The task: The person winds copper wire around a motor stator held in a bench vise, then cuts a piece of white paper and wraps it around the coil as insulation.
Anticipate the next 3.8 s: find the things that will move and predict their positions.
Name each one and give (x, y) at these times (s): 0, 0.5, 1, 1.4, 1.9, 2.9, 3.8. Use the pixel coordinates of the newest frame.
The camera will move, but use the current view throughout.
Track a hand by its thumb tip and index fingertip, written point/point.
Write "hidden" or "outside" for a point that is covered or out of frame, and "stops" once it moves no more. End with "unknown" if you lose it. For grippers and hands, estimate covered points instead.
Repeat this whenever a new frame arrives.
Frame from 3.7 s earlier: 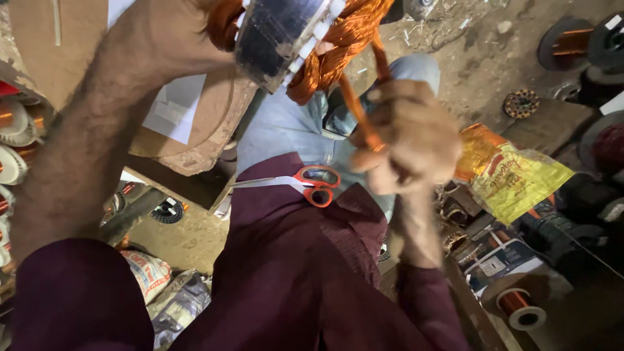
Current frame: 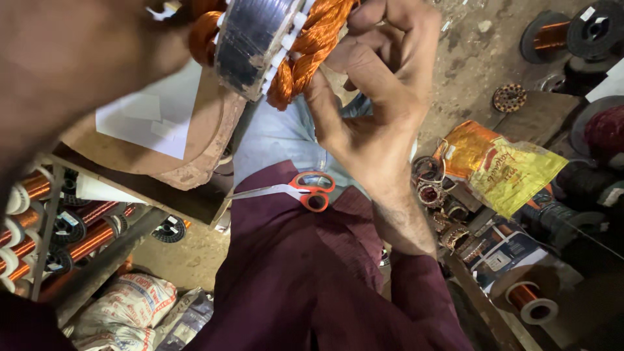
motor stator with copper windings: (261, 41) (266, 43) (267, 40) (261, 35) (241, 28) (301, 9) (301, 9)
right hand: (313, 70)/(326, 57) (319, 67)/(319, 50) (319, 71)/(326, 61) (319, 78)/(312, 60) (286, 91)/(304, 73) (237, 147)/(231, 137) (317, 154)/(317, 139)

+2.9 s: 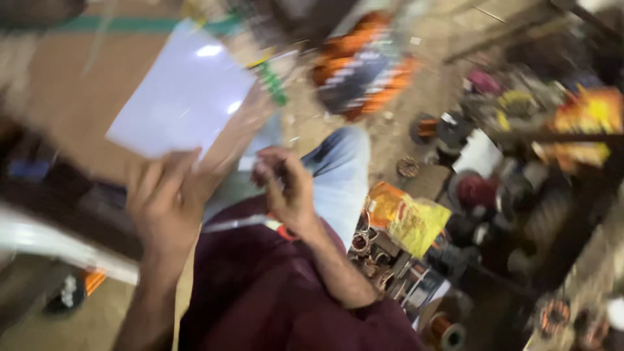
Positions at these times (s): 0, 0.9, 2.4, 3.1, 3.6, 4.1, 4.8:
motor stator with copper windings: (363, 70) (363, 70) (350, 98) (329, 97) (365, 99) (331, 103) (327, 101)
left hand: (201, 174)/(196, 148) (297, 173)/(307, 166) (279, 82)/(284, 71) unknown
right hand: (260, 167)/(258, 158) (315, 182)/(318, 170) (360, 132)/(369, 127) (353, 129)/(350, 118) (362, 143)/(374, 139) (343, 139)/(349, 122) (343, 129)/(353, 115)

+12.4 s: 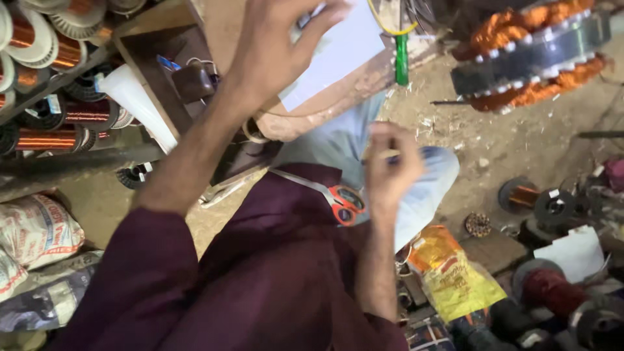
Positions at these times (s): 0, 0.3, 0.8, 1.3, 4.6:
motor stator with copper windings: (531, 57) (531, 57) (531, 57) (531, 57) (461, 48)
small white insulation paper piece: hidden hidden (392, 163) (390, 177) hidden
right hand: (385, 121)/(386, 119) (293, 122)/(299, 81) (403, 173)/(409, 159) (392, 181)/(396, 175) (497, 103)/(518, 86)

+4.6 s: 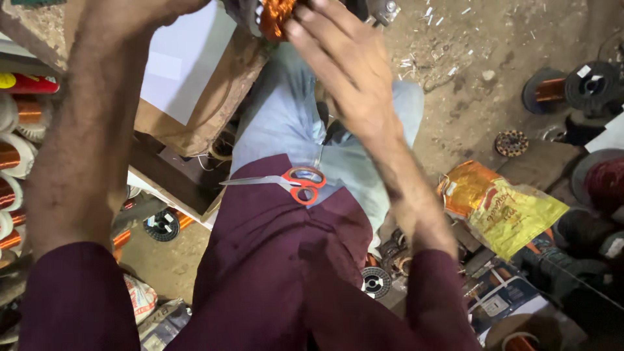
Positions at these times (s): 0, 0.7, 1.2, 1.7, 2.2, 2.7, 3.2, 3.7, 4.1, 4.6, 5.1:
motor stator with copper windings: (261, 15) (266, 23) (287, 23) (288, 28) (266, 13) (240, 6) (239, 18) (165, 149) (133, 206) (121, 142) (146, 139)
metal vise handle: hidden hidden hidden hidden hidden (369, 51) (411, 30) (366, 55) stops
right hand: (324, 54)/(316, 28) (340, 40)/(317, 21) (314, 60)/(311, 48) (309, 74)/(313, 75) (384, 44)/(352, 43) (381, 0)/(373, 3) outside (289, 116)/(292, 109) (166, 135)/(148, 119) (170, 177)/(150, 151) (194, 177)/(197, 163)

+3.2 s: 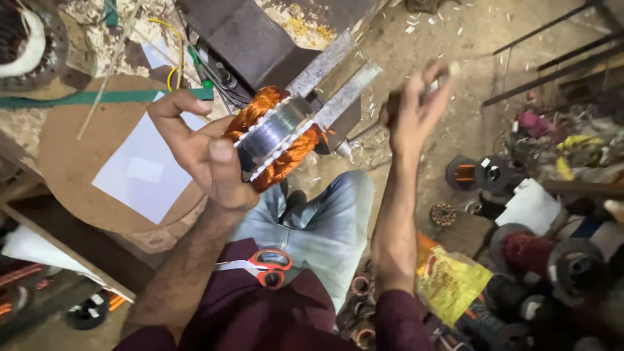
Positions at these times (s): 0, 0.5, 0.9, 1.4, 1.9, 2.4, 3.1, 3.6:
motor stator with copper windings: (273, 137) (181, 222) (120, 278) (113, 211) (140, 211) stops
metal vise handle: (366, 132) (330, 143) stops
right hand: (413, 86)/(425, 74) (270, 191)/(273, 186) (158, 207)/(143, 191) (156, 248)/(144, 222) (182, 248)/(186, 234) (194, 246)/(192, 239) (188, 254)/(181, 241) (195, 244)/(189, 236)

